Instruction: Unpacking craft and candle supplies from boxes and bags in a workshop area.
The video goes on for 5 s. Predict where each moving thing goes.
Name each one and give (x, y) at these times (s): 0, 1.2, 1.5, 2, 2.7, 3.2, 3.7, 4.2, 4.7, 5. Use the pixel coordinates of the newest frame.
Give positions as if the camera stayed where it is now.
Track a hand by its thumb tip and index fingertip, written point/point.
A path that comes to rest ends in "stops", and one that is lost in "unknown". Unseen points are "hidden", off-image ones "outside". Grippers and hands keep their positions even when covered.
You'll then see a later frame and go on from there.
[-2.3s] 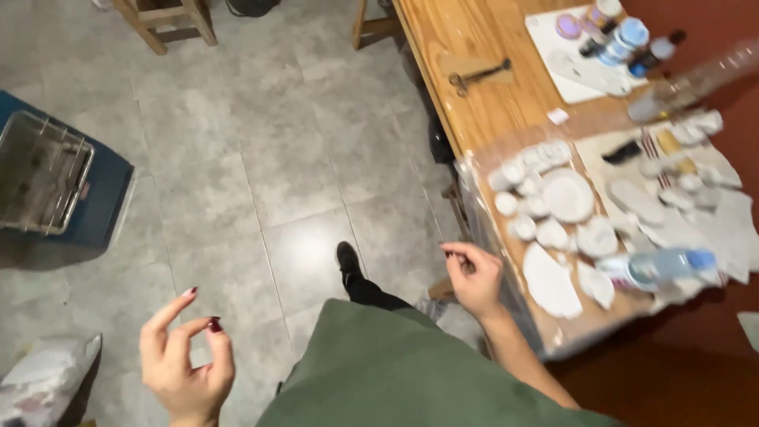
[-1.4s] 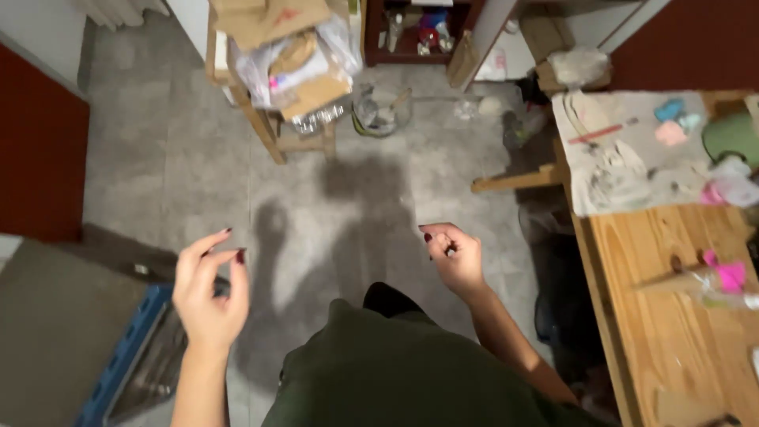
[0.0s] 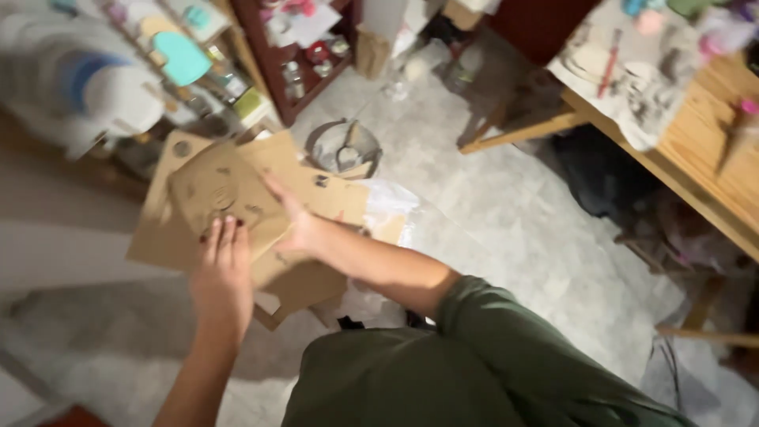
stamped brown paper bag: (225, 199) outside outside (737, 150) (749, 172) stops
translucent plastic bag with pink contents: (385, 211) (385, 211) (385, 211) (385, 211) (385, 211) (385, 211) (385, 211) (360, 260) (305, 286) (294, 289)
brown Victoria printed paper sheets: (261, 237) (261, 237) (261, 237) (261, 237) (261, 237) (261, 237) (249, 251) (228, 287) (179, 266) (177, 269)
left hand: (241, 258)/(241, 226) (697, 225)/(698, 246) (740, 201)/(741, 196) (732, 179)/(722, 169) (681, 193)/(680, 189) (566, 331)/(563, 326) (373, 323)/(352, 314) (348, 319)/(314, 302) (258, 310)/(253, 319) (250, 308)/(247, 314)
right hand: (265, 175)/(229, 190) outside/(733, 215) outside/(758, 191) (741, 180)/(743, 174) outside (616, 231)/(615, 228) (417, 257)/(412, 256) (372, 243)/(368, 219) (346, 337)/(335, 300) (336, 293)/(334, 291)

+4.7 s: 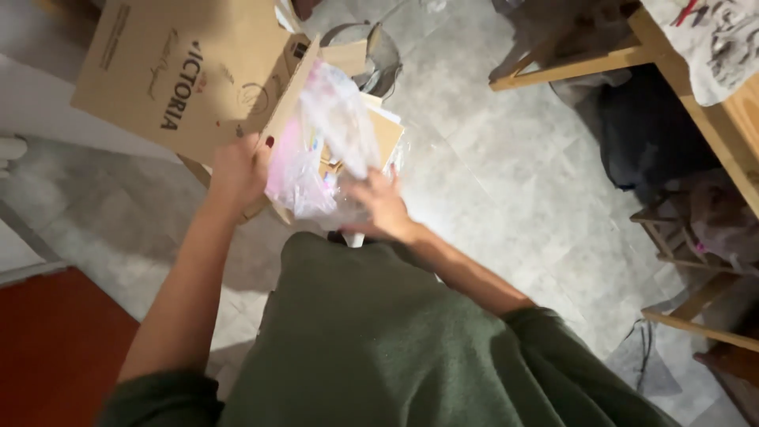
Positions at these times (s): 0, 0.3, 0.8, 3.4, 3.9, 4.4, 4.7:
translucent plastic bag with pink contents: (323, 142) (311, 139) (317, 145) hidden hidden outside (264, 80)
brown Victoria printed paper sheets: (196, 74) (188, 81) (184, 87) (343, 120) stops
left hand: (266, 148)/(258, 155) (259, 140)/(254, 146) (252, 134)/(251, 137) (376, 170)/(391, 165) (348, 235)/(368, 138) (144, 21)/outside (180, 70)/(182, 60)
right hand: (344, 213)/(348, 172) (351, 164)/(349, 162) (393, 160)/(394, 162) unknown

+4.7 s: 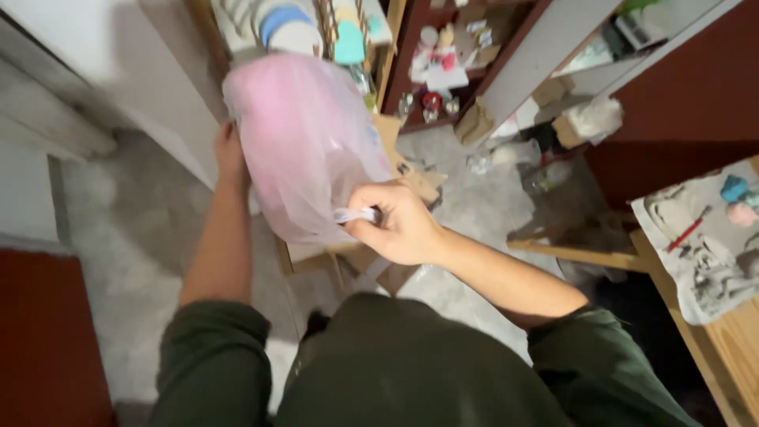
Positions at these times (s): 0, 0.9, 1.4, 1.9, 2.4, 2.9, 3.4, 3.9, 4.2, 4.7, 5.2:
stamped brown paper bag with serrated edge: hidden hidden hidden hidden hidden hidden hidden hidden hidden (261, 106) (318, 148)
translucent plastic bag with pink contents: (308, 142) (283, 113) (291, 109) (275, 88) (282, 77) (266, 82) (259, 88) (260, 96) (244, 92) (259, 108) (289, 111)
stack of heart-patterned gift bags with brown handles: hidden (335, 118) (335, 118) (335, 118) (316, 102) (309, 63) (287, 68) (295, 102) (276, 84) (245, 50) (329, 104)
left hand: (240, 124)/(243, 118) (258, 198)/(235, 158) (327, 205)/(342, 184) (297, 179)/(253, 97) (253, 88)/(260, 44) (294, 106)/(281, 54) (249, 120)/(262, 100) (284, 170)/(276, 118) (247, 121)/(251, 86) (212, 73)/(214, 68) (284, 121)/(287, 109)

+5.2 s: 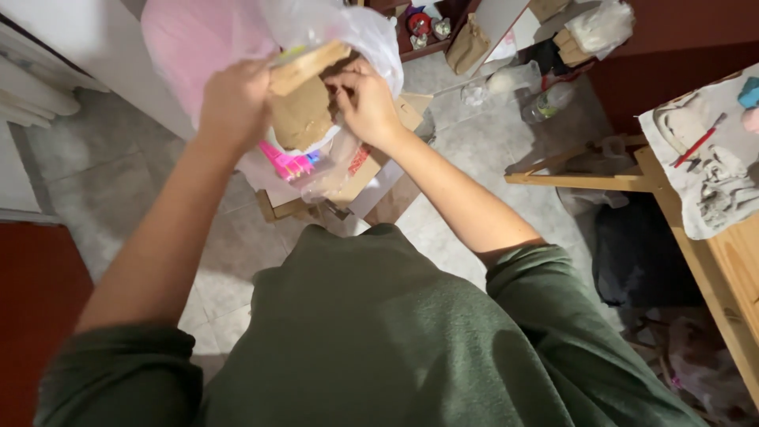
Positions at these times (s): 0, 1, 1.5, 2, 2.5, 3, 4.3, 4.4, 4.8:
stamped brown paper bag with serrated edge: (301, 116) (313, 135) (314, 129) (381, 160) (513, 161) (491, 93) (704, 205) (746, 233) (751, 218)
translucent plastic bag with pink contents: (267, 77) (263, 90) (269, 84) (263, 82) (296, 81) (301, 79) (377, 107) stops
stack of heart-patterned gift bags with brown handles: (302, 65) (315, 83) (317, 80) (324, 90) (363, 134) stops
left hand: (263, 88)/(265, 74) (282, 111)/(287, 88) (284, 109)/(288, 83) (293, 116)/(298, 87) (346, 180)/(348, 142) (349, 167)/(344, 140) unknown
right hand: (338, 92)/(328, 79) (332, 115)/(338, 104) (329, 97)/(333, 105) (461, 162)/(455, 157) (563, 94)/(574, 74) (548, 56)/(565, 34) outside outside outside

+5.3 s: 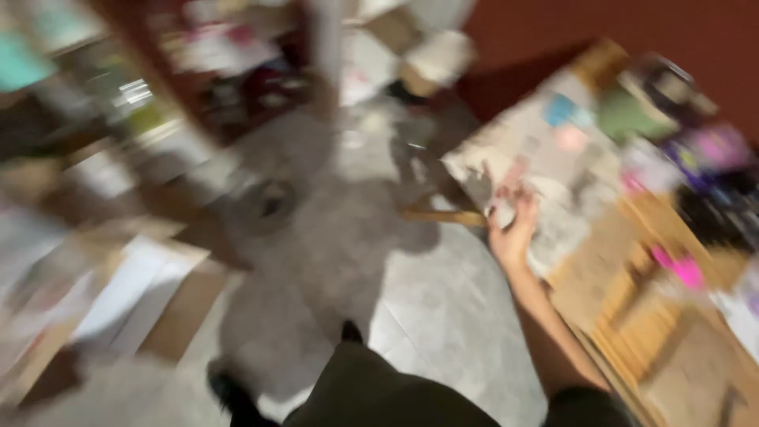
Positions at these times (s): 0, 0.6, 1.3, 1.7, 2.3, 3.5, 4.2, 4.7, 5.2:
translucent plastic bag with pink contents: (36, 279) (23, 175) outside outside outside outside outside outside outside
stack of heart-patterned gift bags with brown handles: (82, 211) (82, 211) (82, 211) (82, 211) outside outside outside outside outside
left hand: (45, 218)/(25, 200) outside outside outside outside outside outside outside outside
right hand: (496, 210)/(513, 189) (36, 258)/outside (18, 143)/(6, 136) outside (12, 233)/outside outside unknown

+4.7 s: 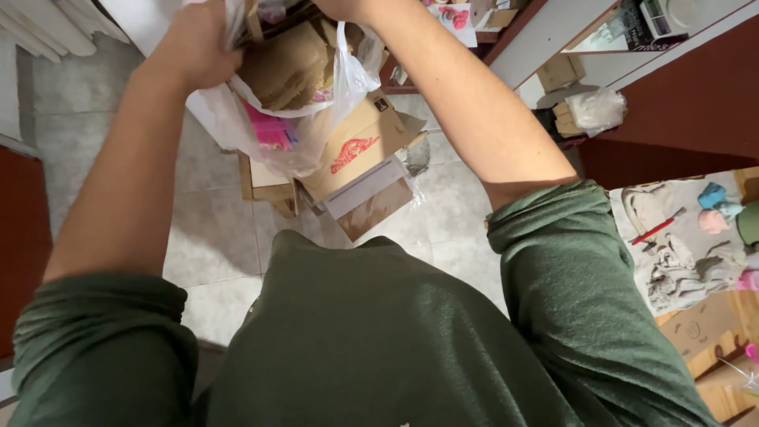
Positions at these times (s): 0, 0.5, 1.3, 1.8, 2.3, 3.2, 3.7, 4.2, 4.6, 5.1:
translucent plastic bag with pink contents: (285, 77) (280, 71) (312, 78) (306, 79) (299, 79) (320, 77) (309, 76) (304, 78) (310, 78) (313, 80)
stack of heart-patterned gift bags with brown handles: (275, 14) (275, 18) (326, 87) (321, 104) (321, 114) stops
left hand: (241, 56)/(233, 27) (236, 93)/(255, 17) (271, 113)/(294, 51) (258, 48)/(274, 53) (289, 65)/(283, 45) (249, 38)/(257, 19) (281, 77)/(280, 60) (266, 68)/(257, 29) (279, 74)/(273, 33) (281, 71)/(274, 34)

